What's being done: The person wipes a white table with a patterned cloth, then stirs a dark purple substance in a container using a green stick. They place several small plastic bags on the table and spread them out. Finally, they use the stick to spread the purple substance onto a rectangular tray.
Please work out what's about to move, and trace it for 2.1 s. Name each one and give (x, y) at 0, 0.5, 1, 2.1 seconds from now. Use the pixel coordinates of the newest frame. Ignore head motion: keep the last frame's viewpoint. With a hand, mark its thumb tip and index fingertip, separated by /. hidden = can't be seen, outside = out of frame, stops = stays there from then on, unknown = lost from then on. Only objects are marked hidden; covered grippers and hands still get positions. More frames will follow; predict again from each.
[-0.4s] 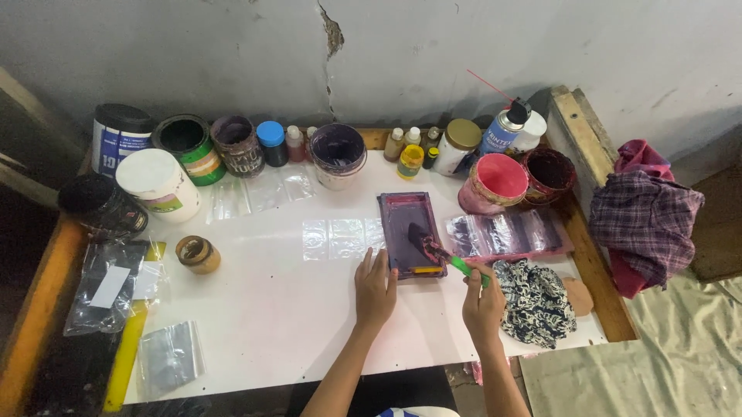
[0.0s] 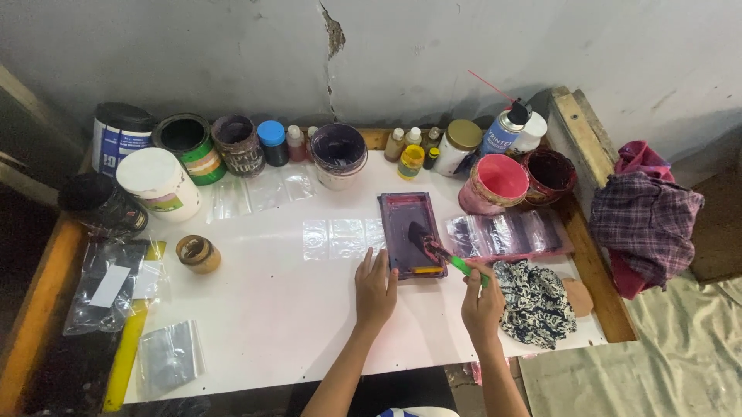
green-handled spatula: (449, 257) (464, 252) (415, 184) (352, 162)
right hand: (475, 274)/(468, 265) (508, 272)/(497, 265) (464, 212)/(457, 206) (371, 175)/(388, 166)

